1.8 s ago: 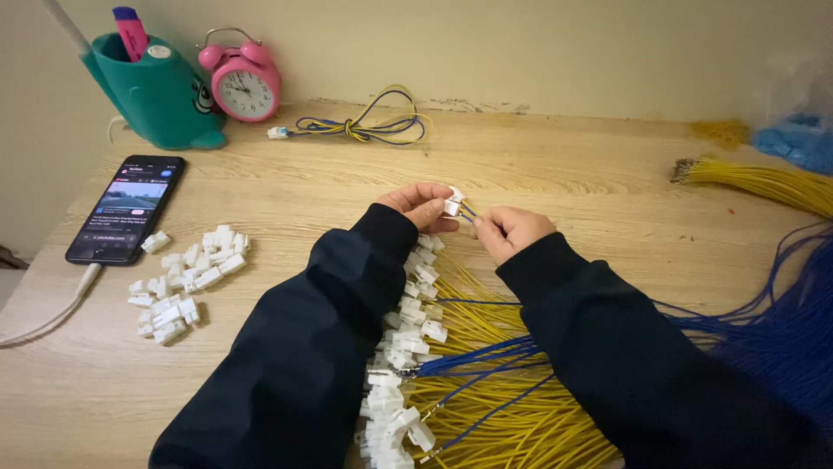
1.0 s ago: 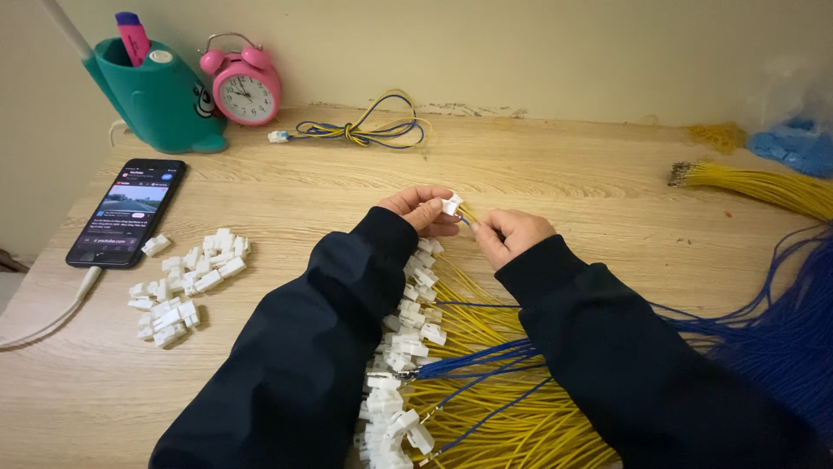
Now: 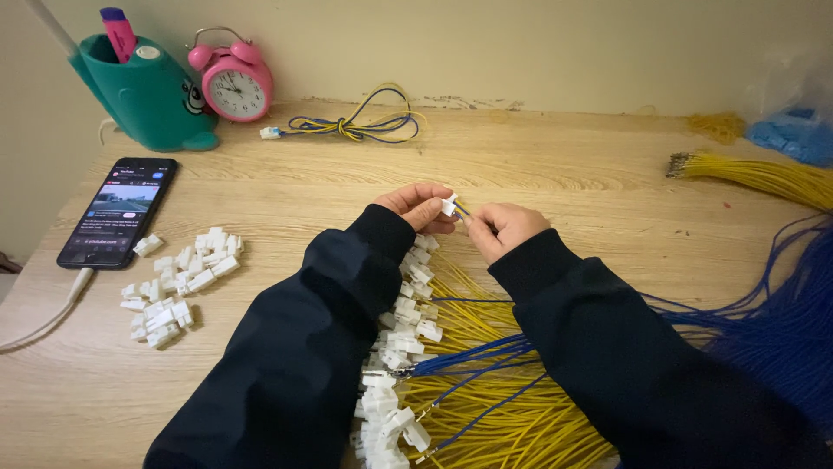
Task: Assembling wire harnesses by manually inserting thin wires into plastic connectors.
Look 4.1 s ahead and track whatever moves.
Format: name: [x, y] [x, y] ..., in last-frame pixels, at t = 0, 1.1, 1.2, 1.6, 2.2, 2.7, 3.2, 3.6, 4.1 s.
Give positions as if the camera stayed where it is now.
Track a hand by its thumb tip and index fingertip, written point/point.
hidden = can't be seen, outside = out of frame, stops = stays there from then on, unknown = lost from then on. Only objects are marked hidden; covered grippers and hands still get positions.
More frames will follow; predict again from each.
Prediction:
pair of white connectors with blue and yellow wires: [450, 205] [489, 167] stops
white connector with yellow wire: hidden [427, 241] [427, 241] [434, 213] stops
blue wire with metal terminal: [472, 300] [472, 300] [472, 300] [472, 300] [472, 300] [465, 255] [469, 236] stops
left hand: [443, 201]/[449, 190] [428, 213]/[440, 203] [426, 217]/[439, 207] [426, 216]/[431, 209] [439, 217]/[440, 203] [439, 213]/[438, 201] [435, 214]/[439, 202] stops
right hand: [469, 222]/[473, 230] [455, 279]/[468, 265] [456, 278]/[466, 273] [468, 261]/[475, 256] [464, 282]/[466, 269] [465, 251]/[464, 249] [478, 232]/[479, 235] [480, 237]/[482, 240] [481, 239]/[484, 241]

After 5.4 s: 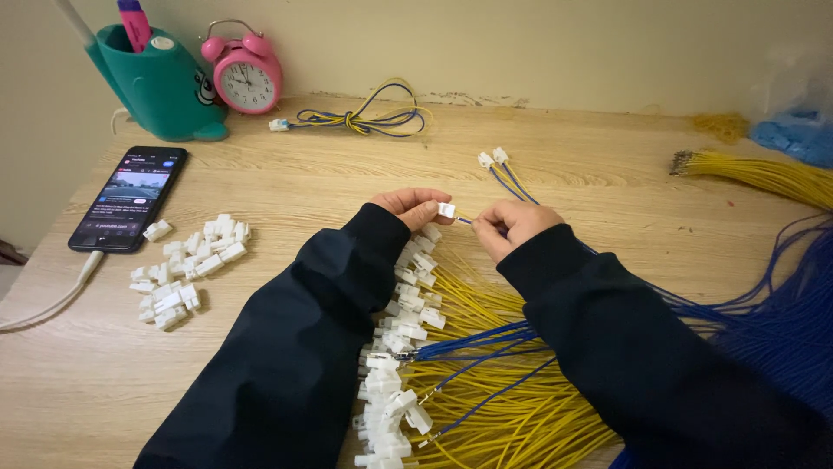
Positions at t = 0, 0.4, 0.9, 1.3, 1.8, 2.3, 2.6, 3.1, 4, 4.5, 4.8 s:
blue wire with metal terminal: hidden hidden hidden hidden hidden hidden [457, 332] [453, 255] [466, 236] stops
left hand: [436, 205]/[445, 196] [443, 208]/[449, 200] [432, 214]/[435, 200] [439, 219]/[438, 220] [465, 215]/[466, 208] [458, 215]/[458, 206] [456, 214]/[457, 204] [441, 210]/[444, 194] [434, 210]/[441, 203] stops
right hand: [477, 226]/[480, 229] [472, 223]/[474, 226] [506, 212]/[512, 208] [461, 262]/[469, 259] [499, 250]/[502, 253] [476, 359]/[473, 345] [471, 338]/[464, 336] [460, 271]/[459, 262] [477, 235]/[476, 247] stops

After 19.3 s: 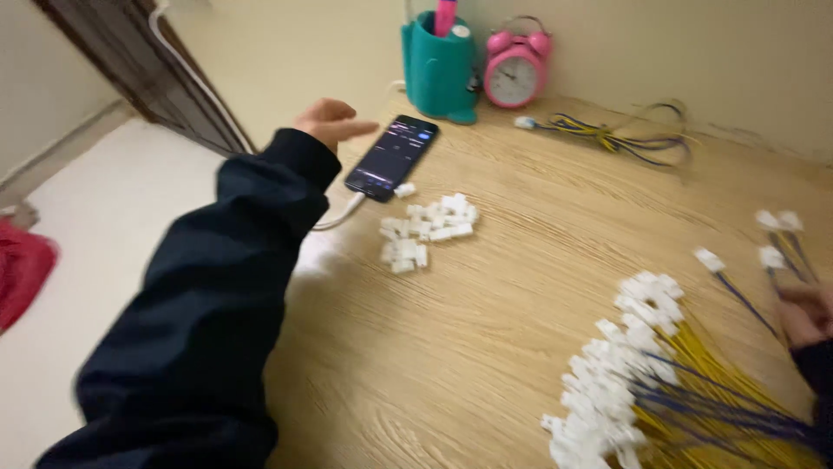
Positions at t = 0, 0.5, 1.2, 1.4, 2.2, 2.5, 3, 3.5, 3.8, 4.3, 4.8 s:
white connector with yellow wire: hidden hidden hidden hidden [651, 277] [673, 280] [696, 271] [701, 272] stops
blue wire with metal terminal: hidden [672, 357] [664, 364] [657, 361] [721, 307] [724, 308] [746, 306] [758, 312] stops
left hand: [376, 126]/[359, 113] [560, 218]/[595, 190] [664, 260]/[673, 244] [681, 280]/[668, 258] [659, 288]/[667, 275] [673, 269]/[686, 262] [698, 256]/[708, 247] [702, 256]/[709, 243] [705, 258]/[709, 244] stops

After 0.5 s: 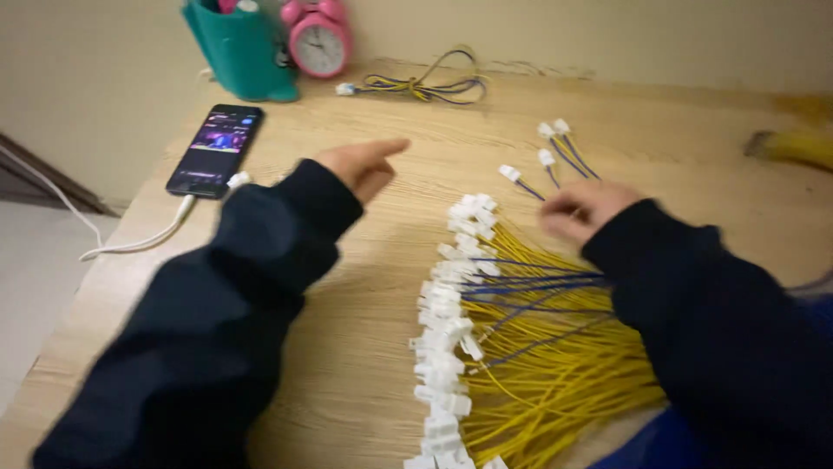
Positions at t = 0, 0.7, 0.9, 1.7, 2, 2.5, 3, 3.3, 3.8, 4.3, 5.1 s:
white connector with yellow wire: hidden hidden hidden [477, 205] [489, 202] [496, 189] [500, 188] [500, 186] [503, 187] [502, 189] [505, 195]
blue wire with metal terminal: [501, 261] [496, 268] [489, 267] [519, 210] [519, 210] [528, 203] [532, 204] [531, 202] [530, 203] [530, 204] [525, 206]
left hand: [383, 176]/[401, 144] [480, 188]/[483, 174] [496, 201]/[486, 186] [485, 212]/[488, 200] [486, 193]/[493, 185] [493, 176]/[499, 168] [495, 175]/[500, 164] [496, 176]/[499, 166] [498, 175]/[502, 165] [498, 176]/[501, 166] [505, 180]/[506, 168]
right hand: [545, 223]/[546, 211] [509, 268]/[514, 257] [497, 269]/[498, 258] [527, 214]/[524, 209] [530, 207]/[526, 209] [538, 205]/[539, 202] [541, 206]/[544, 213] [540, 204]/[544, 209] [539, 203]/[543, 208] [539, 204]/[543, 209] [531, 204]/[536, 212]

